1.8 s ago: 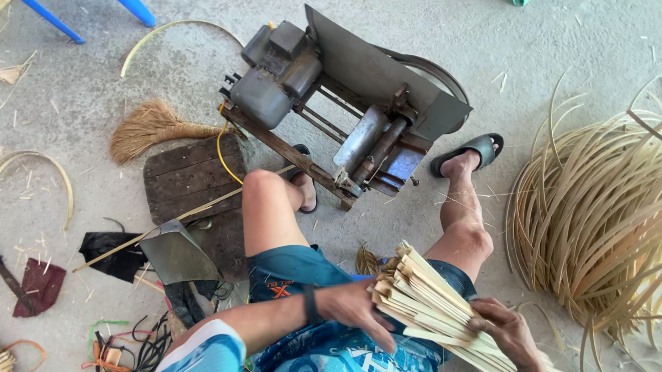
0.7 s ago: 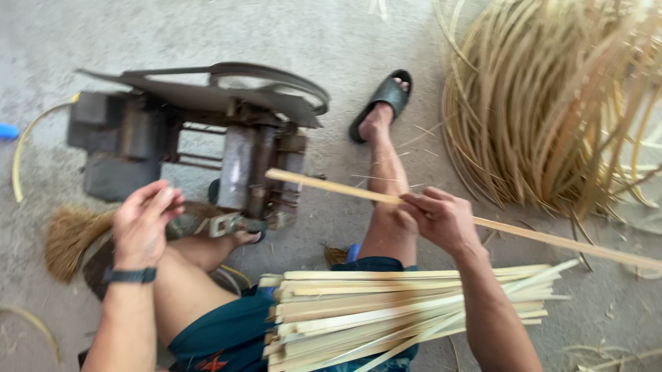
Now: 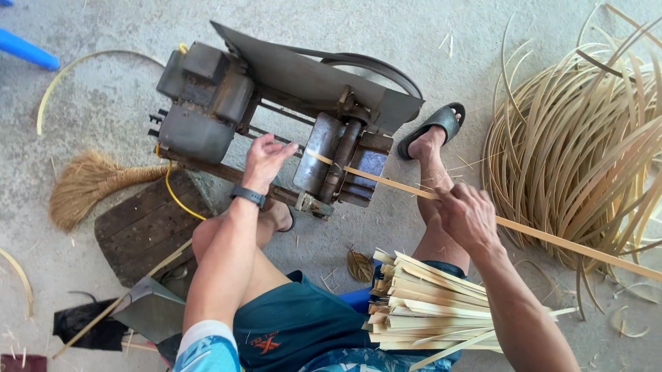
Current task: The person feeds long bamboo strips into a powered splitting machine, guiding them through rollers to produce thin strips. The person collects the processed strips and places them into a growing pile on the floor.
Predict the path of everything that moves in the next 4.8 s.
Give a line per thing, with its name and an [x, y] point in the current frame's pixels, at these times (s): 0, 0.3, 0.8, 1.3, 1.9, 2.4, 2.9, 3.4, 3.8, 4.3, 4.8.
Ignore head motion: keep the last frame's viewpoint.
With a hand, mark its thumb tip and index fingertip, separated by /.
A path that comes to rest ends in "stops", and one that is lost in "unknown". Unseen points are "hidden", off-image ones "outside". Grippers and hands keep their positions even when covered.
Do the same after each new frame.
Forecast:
long bamboo strip: [486, 217] [446, 209] [346, 179] [227, 90] [152, 108] [200, 76] [213, 58] [205, 36] [166, 54] [132, 64] [194, 39]
long bamboo strip: hidden hidden [482, 283] [514, 236] [510, 221] [452, 210] [297, 149] [290, 24] [186, 64] [163, 59] [216, 37]
long bamboo strip: hidden hidden hidden hidden hidden [477, 267] [521, 256] [527, 259] [521, 233] [477, 215] [386, 193]
left hand: [294, 147]/[273, 135] [294, 142]/[288, 135] [270, 131]/[273, 124] [267, 129]/[266, 119] [166, 116]/[176, 116] [264, 149]/[242, 135] [269, 126]/[254, 120] [262, 121]/[262, 110] [196, 99]/[199, 87] [220, 140]/[208, 127] [281, 131]/[268, 115]
right hand: [438, 203]/[436, 187] [496, 255]/[499, 251] [486, 287]/[482, 278] [528, 245]/[526, 238] [465, 218]/[467, 203] [479, 277]/[476, 265] [537, 266]/[534, 256] [530, 264]/[531, 257] [519, 235]/[521, 231] [496, 244]/[496, 237] [491, 297]/[485, 290]

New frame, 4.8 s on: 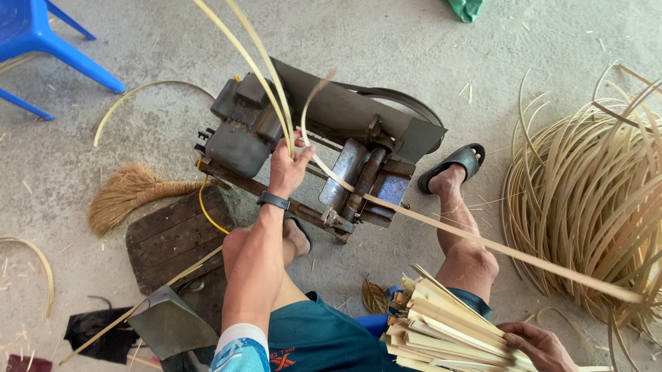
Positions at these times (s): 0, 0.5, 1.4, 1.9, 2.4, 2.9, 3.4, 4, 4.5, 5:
long bamboo strip: [403, 212] [333, 93] [253, 66] hidden hidden hidden hidden hidden hidden hidden
long bamboo strip: hidden [500, 304] [510, 243] [460, 225] [381, 198] [350, 125] [397, 115] hidden hidden hidden
long bamboo strip: hidden hidden hidden hidden hidden hidden [500, 302] [528, 264] [512, 261] [466, 232]
bunch of curved bamboo strips: hidden [275, 82] [234, 66] [268, 99] [199, 115] [273, 75] [292, 55] [255, 66] [290, 88] [280, 95]
left hand: [313, 148]/[303, 135] [304, 145]/[306, 139] [262, 94]/[260, 97] [294, 147]/[280, 134] [267, 146]/[240, 133] [306, 138]/[299, 130] [296, 117]/[296, 117] [269, 93]/[273, 83] [290, 131]/[277, 140] [304, 157]/[279, 124]
right hand: [505, 331]/[498, 325] [506, 321]/[500, 315] [492, 243]/[499, 235] [519, 307]/[521, 302] [499, 324]/[496, 314] [492, 325]/[490, 315] [507, 311]/[508, 303] [528, 270]/[528, 258] [490, 257]/[495, 252] [519, 317]/[519, 303]

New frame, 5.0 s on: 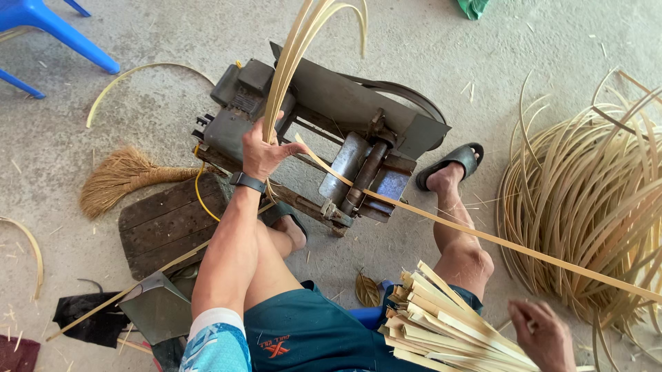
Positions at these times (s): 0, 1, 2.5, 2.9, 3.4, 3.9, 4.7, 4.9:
long bamboo strip: [465, 229] [343, 125] [286, 61] [298, 65] [296, 52] hidden hidden hidden
long bamboo strip: hidden [510, 295] [427, 215] [306, 150] [360, 88] hidden hidden hidden
long bamboo strip: hidden hidden hidden [512, 300] [541, 284] [505, 248] [393, 206] [336, 185]
bunch of curved bamboo strips: [281, 83] [298, 74] [257, 84] [270, 85] [261, 74] [221, 64] [222, 73] [186, 66]
left hand: [305, 148]/[279, 113] [300, 126]/[294, 130] [301, 138]/[272, 116] [297, 120]/[279, 117] [290, 99]/[271, 97] [265, 72]/[245, 59] [266, 104]/[232, 86] [230, 78]/[198, 70]
right hand: [512, 313]/[513, 300] [512, 310]/[511, 299] [497, 323]/[494, 312] [520, 312]/[520, 302] [539, 297]/[539, 284] [492, 253]/[488, 236] [488, 312]/[488, 298] [493, 304]/[494, 295]

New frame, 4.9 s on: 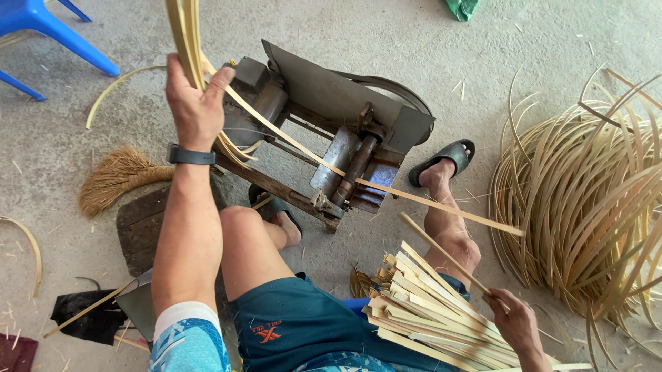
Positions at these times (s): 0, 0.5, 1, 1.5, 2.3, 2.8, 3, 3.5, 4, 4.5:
long bamboo strip: [331, 167] [215, 79] [160, 117] [154, 222] [154, 222] [154, 222] [154, 222] [154, 222] [154, 222] hidden
long bamboo strip: [486, 291] [492, 265] [482, 239] [508, 234] [458, 224] [327, 166] [295, 137] [290, 54] [461, 17] hidden
bunch of curved bamboo strips: [191, 57] outside [43, 44] outside [106, 88] [170, 87] [174, 82] [216, 73] [358, 29] outside
left hand: [232, 69]/[202, 62] outside outside outside [163, 112]/[157, 112] [249, 154]/[229, 149] [262, 163]/[241, 157] [274, 142]/[255, 132] [368, 118]/[346, 66] [406, 225]/[414, 171]
right hand: [487, 297]/[488, 288] [502, 290]/[505, 278] [495, 259]/[494, 252] [522, 242]/[529, 240] [509, 237]/[521, 228] [323, 178]/[336, 134] [292, 160]/[304, 133] [253, 102]/[259, 103] [357, 70]/outside outside

